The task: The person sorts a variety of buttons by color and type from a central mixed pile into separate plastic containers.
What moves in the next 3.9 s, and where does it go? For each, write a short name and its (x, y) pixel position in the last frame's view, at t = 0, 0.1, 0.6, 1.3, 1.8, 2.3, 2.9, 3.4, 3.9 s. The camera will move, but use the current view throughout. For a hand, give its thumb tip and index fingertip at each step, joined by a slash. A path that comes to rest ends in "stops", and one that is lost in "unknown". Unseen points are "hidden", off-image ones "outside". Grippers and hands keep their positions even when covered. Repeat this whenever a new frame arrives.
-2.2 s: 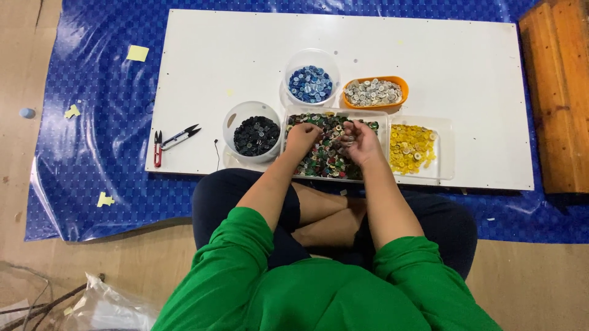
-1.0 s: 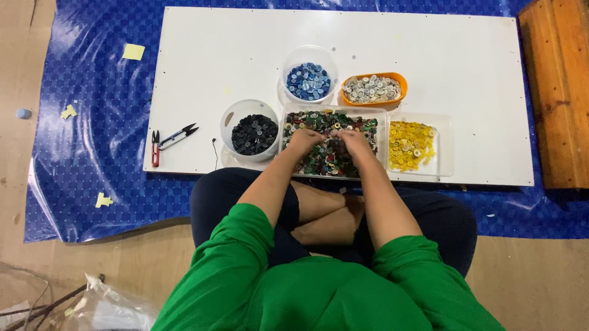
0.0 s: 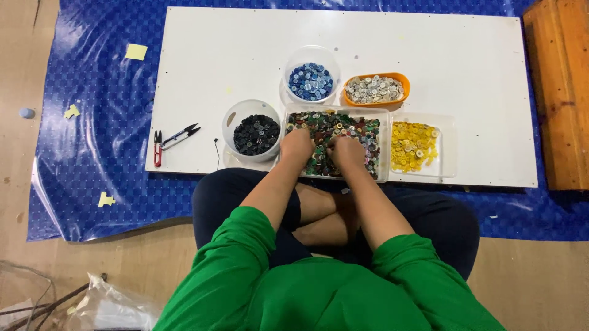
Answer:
left hand: (310, 141)/(305, 145) (313, 143)/(308, 145) (319, 147)/(319, 151) (328, 130)/(326, 130) (323, 137)/(322, 139) (323, 137)/(321, 138) (326, 131)/(328, 137) (320, 143)/(320, 147) (323, 142)/(327, 143)
right hand: (328, 150)/(328, 146) (330, 149)/(333, 147) (332, 135)/(334, 135) (369, 121)/(363, 127) (353, 135)/(353, 132) (357, 116)/(365, 127) (345, 122)/(351, 127) (359, 131)/(356, 128) (354, 136)/(354, 132)

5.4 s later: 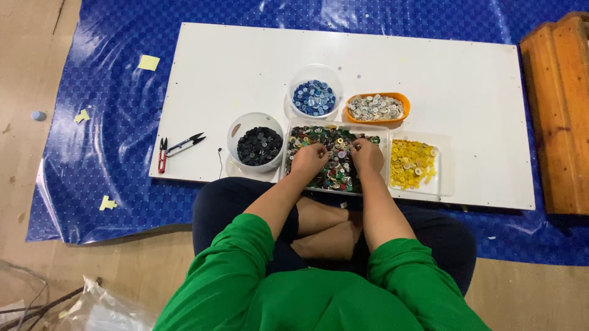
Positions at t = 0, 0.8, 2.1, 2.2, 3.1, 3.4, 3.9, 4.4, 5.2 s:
left hand: (325, 157)/(325, 157) (340, 161)/(339, 153) (333, 159)/(332, 160) (332, 157)/(332, 159) (325, 157)/(324, 158) stops
right hand: (353, 149)/(354, 145) (352, 138)/(349, 147) (362, 142)/(361, 146) (367, 141)/(362, 145) (356, 156)/(354, 154) (354, 153)/(355, 149) (375, 139)/(368, 140) (353, 148)/(352, 151) (369, 137)/(361, 132)

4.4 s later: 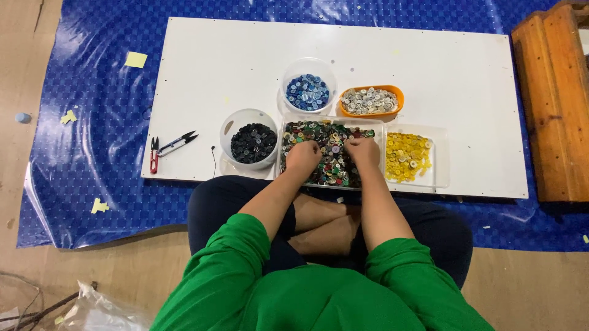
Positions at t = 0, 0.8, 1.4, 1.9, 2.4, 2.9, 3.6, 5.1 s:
handful of white buttons: (359, 141) (354, 140) (379, 114) (382, 105) hidden hidden hidden hidden
left hand: (317, 152)/(317, 154) (317, 151)/(318, 154) (318, 151)/(319, 155) (318, 151)/(319, 155) (320, 151)/(320, 155) (319, 149)/(320, 154) (320, 147)/(321, 151) (327, 138)/(354, 155)
right hand: (348, 143)/(347, 145) (363, 131)/(355, 126) (392, 110)/(378, 103) (406, 102)/(384, 103) (427, 93)/(393, 97) (377, 111)/(376, 106) (362, 107)/(361, 105) (364, 136)/(354, 133)

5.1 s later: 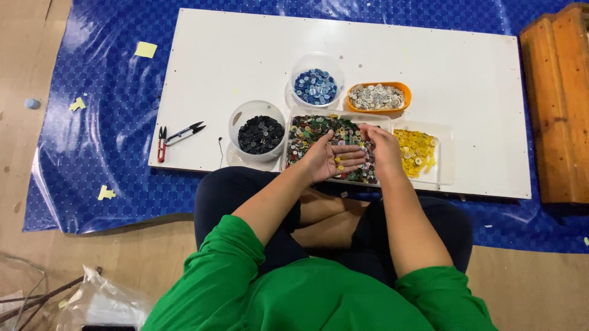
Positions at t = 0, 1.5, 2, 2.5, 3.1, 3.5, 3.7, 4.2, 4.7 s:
handful of yellow buttons: (339, 164) (346, 146) hidden hidden hidden hidden hidden hidden hidden
left hand: (333, 130)/(359, 148) (316, 149)/(331, 119) (252, 127)/(267, 119) (253, 122)/(261, 119) (260, 118)/(267, 115) (259, 120)/(265, 115) (282, 118)/(292, 112) (299, 119)/(305, 123) (254, 107)/(258, 104)
right hand: (370, 130)/(360, 127) (357, 136)/(343, 131) (436, 137)/(428, 133) (417, 137)/(418, 133) (399, 153)/(400, 148) (403, 146)/(405, 147) (376, 133)/(376, 132) (350, 136)/(348, 132) (410, 153)/(413, 153)

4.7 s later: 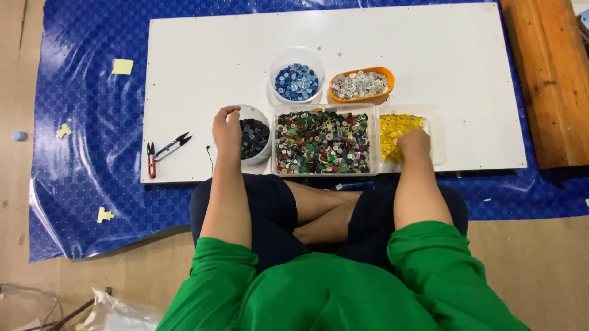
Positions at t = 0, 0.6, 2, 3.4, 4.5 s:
left hand: (236, 115)/(240, 111) (238, 116)/(242, 111) (308, 170)/(303, 138) (304, 136)/(295, 129) (311, 144)/(310, 141)
right hand: (403, 137)/(407, 137) (396, 141)/(398, 143) (330, 147)/(336, 130) (329, 125)/(332, 122) (318, 139)/(318, 132)

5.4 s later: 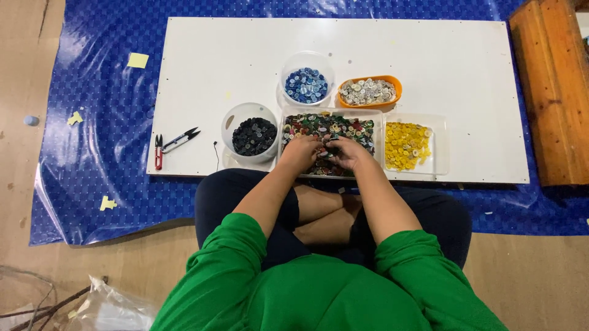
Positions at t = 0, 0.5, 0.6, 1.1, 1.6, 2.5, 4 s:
left hand: (316, 152)/(320, 147) (318, 149)/(317, 147) (317, 150)/(316, 148) (310, 153)/(308, 150) (312, 153)/(309, 150) (313, 152)/(310, 149) (312, 158)/(313, 144)
right hand: (329, 146)/(328, 137) (323, 144)/(322, 134) (327, 141)/(325, 133) (351, 141)/(350, 139) (332, 146)/(330, 144) (331, 145)/(331, 145) (325, 146)/(327, 147)

